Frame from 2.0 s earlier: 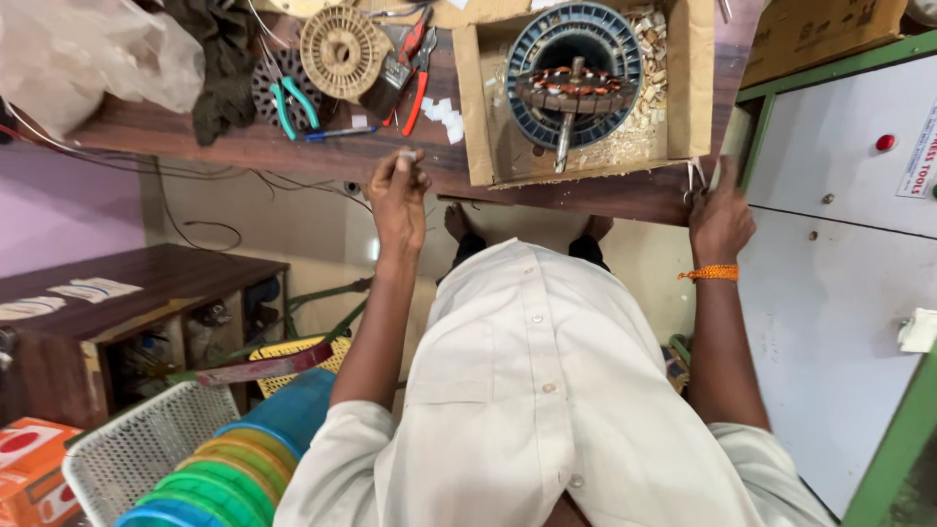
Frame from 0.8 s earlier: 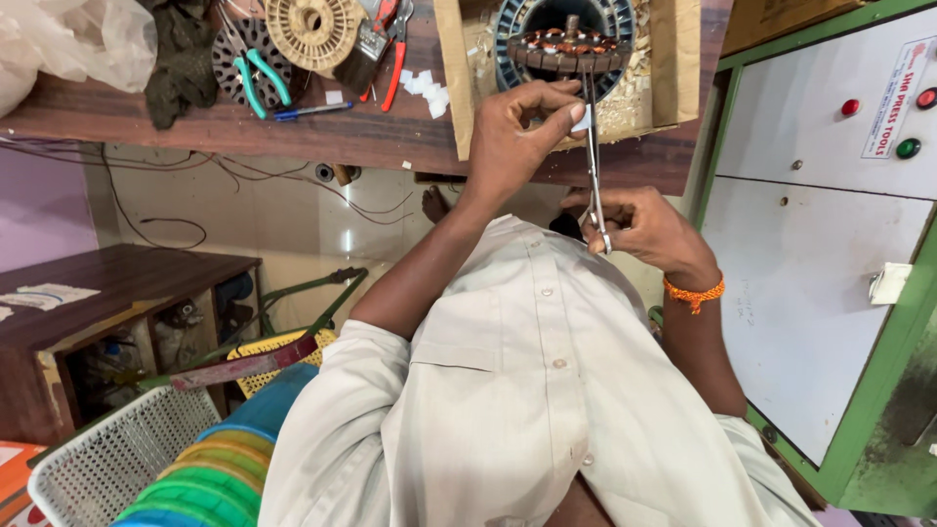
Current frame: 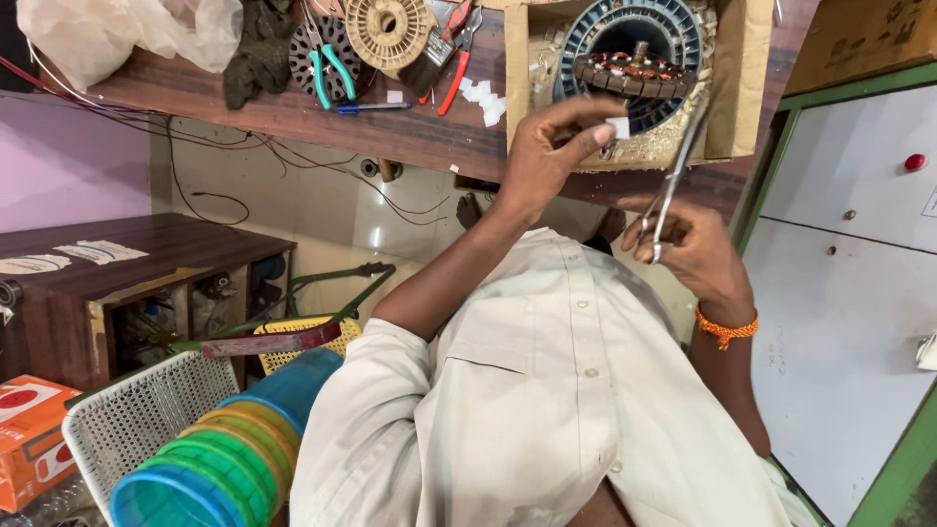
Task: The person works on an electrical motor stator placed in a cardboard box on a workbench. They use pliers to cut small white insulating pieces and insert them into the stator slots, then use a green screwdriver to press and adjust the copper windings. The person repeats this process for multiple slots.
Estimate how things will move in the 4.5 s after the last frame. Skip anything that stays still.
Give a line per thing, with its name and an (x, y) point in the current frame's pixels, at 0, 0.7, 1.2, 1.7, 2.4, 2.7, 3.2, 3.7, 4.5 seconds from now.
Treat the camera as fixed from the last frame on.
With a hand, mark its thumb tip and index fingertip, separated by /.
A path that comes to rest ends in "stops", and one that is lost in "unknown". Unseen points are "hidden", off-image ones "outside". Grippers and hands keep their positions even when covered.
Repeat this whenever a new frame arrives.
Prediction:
metal scissors: (675, 179) (631, 194) (639, 195) (632, 195) (732, 172) hidden hidden hidden hidden
small white insulating piece: (618, 129) (627, 136) (636, 138) (632, 134) (588, 116) (594, 154) (597, 144) (612, 138) (596, 119)
left hand: (610, 133)/(618, 109) (623, 128)/(625, 121) (631, 131)/(631, 125) (627, 123)/(628, 121) (579, 120)/(579, 111) (587, 151)/(590, 138) (590, 142)/(587, 140) (601, 140)/(606, 135) (584, 121)/(576, 118)
right hand: (630, 250)/(625, 208) (608, 276)/(597, 228) (611, 278)/(599, 233) (606, 268)/(600, 242) (723, 180)/(748, 170) (758, 117)/(763, 92) (600, 154)/(603, 132) (619, 148)/(620, 140) (603, 112)/(602, 106)

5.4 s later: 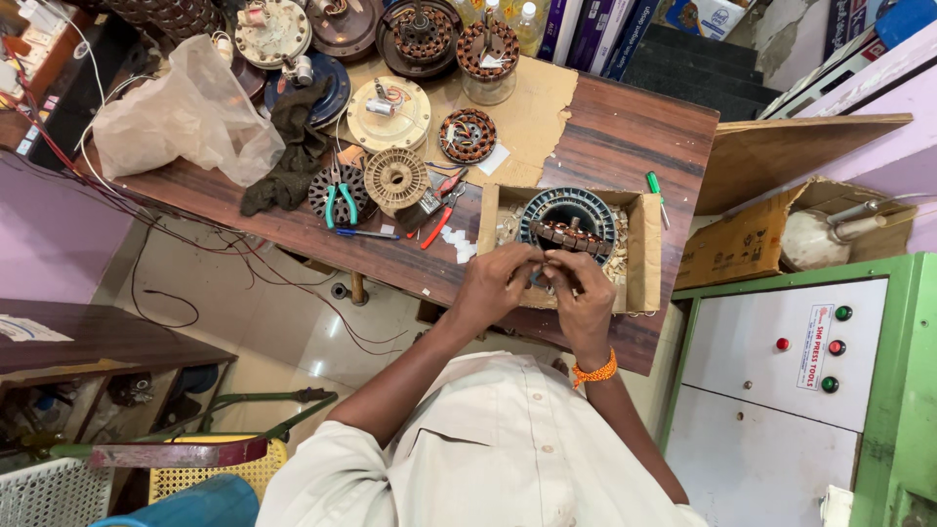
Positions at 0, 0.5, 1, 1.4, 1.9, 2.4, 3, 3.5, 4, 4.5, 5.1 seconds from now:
small white insulating piece: (540, 263) (542, 277) (544, 277) (546, 273) (548, 275) (544, 285) (565, 288) (686, 321) (593, 239) (585, 234) (597, 226)
copper-wound stator with shaft: (571, 237) (571, 237) (571, 237) (571, 237) (571, 237) (571, 237) (571, 237) (580, 243) (582, 225) (578, 219) (574, 213)
left hand: (531, 266)/(538, 254) (536, 273)/(539, 274) (541, 275)/(540, 276) (538, 275)/(532, 272) (539, 279)/(538, 268) (540, 296)/(541, 277) (555, 299)/(563, 270) (566, 259)/(597, 219) (579, 231)/(592, 187) (575, 229)/(587, 196) (578, 222)/(578, 198)
right hand: (548, 267)/(550, 253) (546, 279)/(551, 275) (553, 280)/(552, 272) (554, 274)/(551, 266) (551, 278)/(557, 272) (553, 284)/(553, 284) (575, 287)/(573, 285) (683, 322)/(686, 320) (595, 239)/(601, 240) (588, 231)/(595, 233) (596, 223)/(601, 222)

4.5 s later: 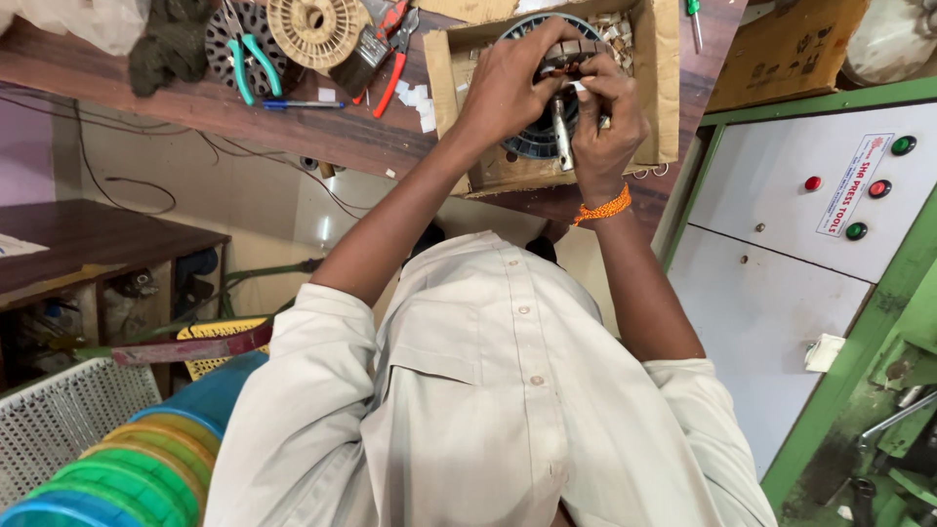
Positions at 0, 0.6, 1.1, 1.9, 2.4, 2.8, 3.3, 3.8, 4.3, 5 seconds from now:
small white insulating piece: (578, 86) (595, 72) (585, 68) (582, 79) (579, 89) (584, 87) (586, 84) (589, 74) hidden hidden
copper-wound stator with shaft: (568, 66) (563, 55) (566, 63) (562, 74) (563, 85) (571, 81) (580, 81) (592, 71) (585, 70) (556, 138)
left hand: (565, 78)/(582, 25) (570, 65)/(570, 27) (576, 76)/(587, 32) (575, 87)/(590, 50) (573, 94)/(581, 69) (575, 95)/(579, 66) (584, 96)/(583, 66) (593, 89)/(588, 60) (591, 90)/(590, 65) (550, 168)/(565, 111)
right hand: (583, 81)/(593, 82) (594, 66)/(601, 65) (600, 70)/(597, 61) (594, 83)/(597, 74) (599, 95)/(598, 90) (593, 91)/(599, 89) (594, 93)/(593, 88) (604, 91)/(589, 76) (609, 86)/(594, 73) (563, 151)/(586, 108)

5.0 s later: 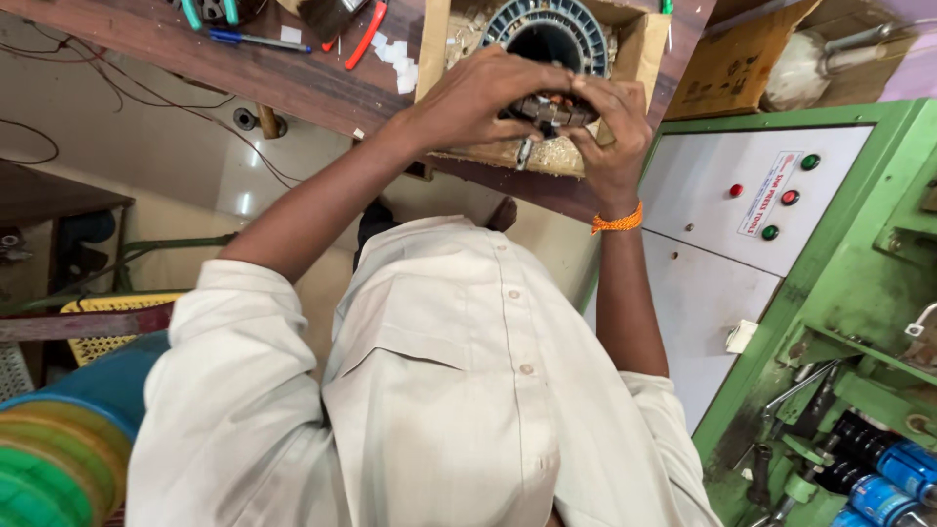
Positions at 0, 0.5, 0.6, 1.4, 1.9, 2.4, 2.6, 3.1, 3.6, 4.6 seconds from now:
left hand: (539, 140)/(563, 81) (550, 123)/(549, 80) (551, 120)/(547, 80) (534, 120)/(539, 88) (541, 115)/(535, 85) (532, 124)/(534, 83) (531, 123)/(534, 82) (530, 128)/(535, 87) (542, 138)/(537, 102) (552, 122)/(560, 76)
right hand: (552, 125)/(579, 82) (553, 125)/(572, 83) (556, 125)/(573, 81) (553, 125)/(562, 88) (557, 115)/(562, 85) (554, 119)/(559, 88) (555, 120)/(559, 90) (555, 127)/(569, 88) (559, 132)/(568, 104) (579, 123)/(604, 95)

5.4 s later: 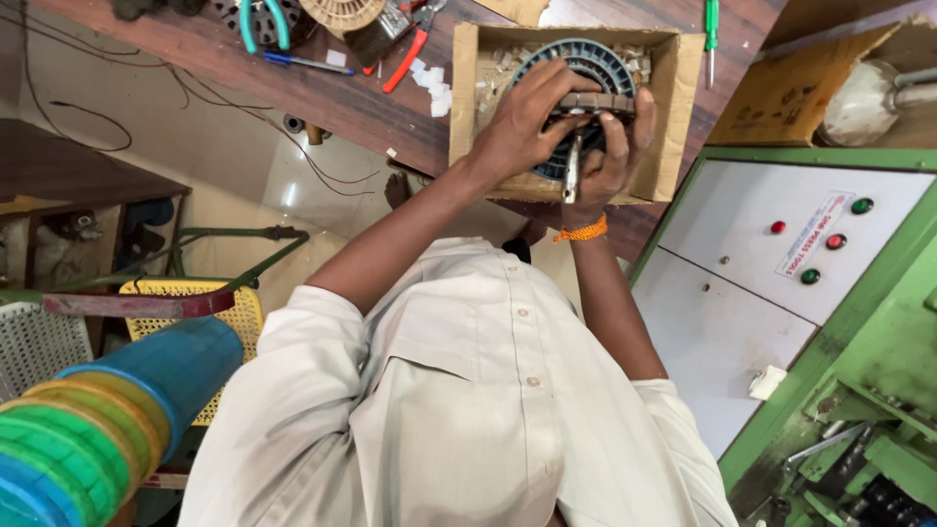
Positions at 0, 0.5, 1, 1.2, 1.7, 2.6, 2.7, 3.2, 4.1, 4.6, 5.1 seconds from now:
copper-wound stator with shaft: (589, 105) (589, 99) (590, 98) (589, 99) (582, 122) (584, 139) (582, 135) (576, 139) (587, 148) stops
green screwdriver: (712, 40) (712, 40) (712, 40) (712, 40) (712, 40) (712, 40) (712, 40) (726, 27) (644, 180) (626, 180) (606, 187)
left hand: (579, 119)/(587, 89) (583, 115)/(586, 84) (588, 115)/(588, 82) (587, 115)/(585, 84) (575, 139)/(584, 103) (576, 160)/(566, 132) (581, 156)/(568, 130) (559, 164)/(568, 122) (576, 174)/(585, 129) (561, 168)/(596, 119) (581, 165)/(594, 140)
right hand: (606, 139)/(605, 116) (603, 128)/(606, 107) (595, 139)/(609, 104) (595, 130)/(605, 105) (632, 173)/(669, 138) (742, 74)/(739, 58) (734, 34)/(753, 7) (734, 3)/outside (646, 183)/(680, 167) (625, 175)/(652, 164) (595, 176)/(617, 163)

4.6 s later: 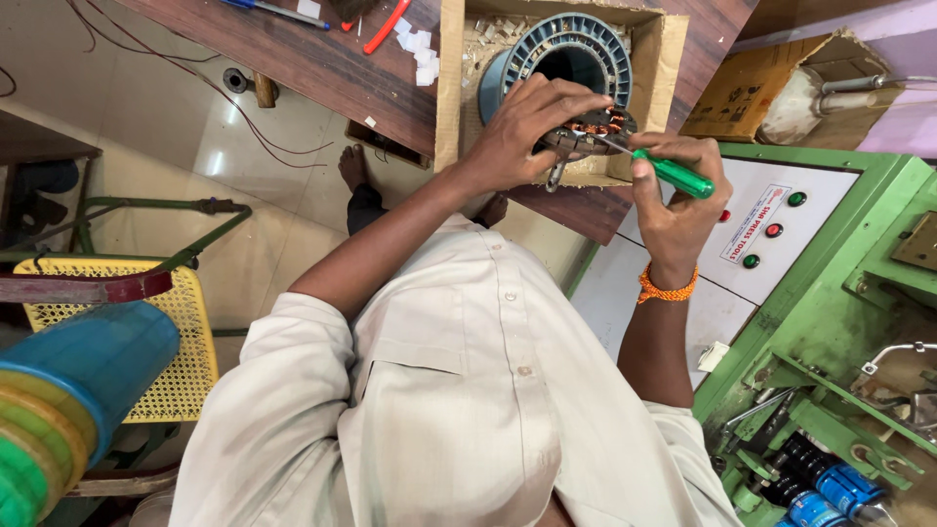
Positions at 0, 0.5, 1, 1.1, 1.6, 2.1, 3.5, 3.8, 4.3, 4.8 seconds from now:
copper-wound stator with shaft: (587, 130) (586, 128) (583, 102) (591, 93) (585, 86) (587, 85) (577, 80) (576, 79) (582, 83) (586, 88)
green screwdriver: (654, 164) (637, 171) (722, 173) (710, 152) (709, 118) (684, 105) (743, 115) (722, 107) (699, 116) (707, 137)
left hand: (557, 149)/(603, 100) (576, 148)/(594, 122) (589, 125)/(606, 83) (591, 112)/(607, 68) (588, 107)/(604, 64) (585, 111)/(614, 53) (568, 89)/(576, 57) (570, 92)/(577, 53) (581, 105)/(603, 59) (594, 102)/(615, 68)
right hand: (631, 160)/(655, 150) (601, 159)/(625, 147) (708, 156)/(718, 132) (705, 136)/(708, 120) (678, 96)/(679, 86) (642, 89)/(656, 75) (734, 94)/(721, 83) (687, 76)/(681, 72) (656, 84)/(652, 87) (656, 108)/(658, 102)

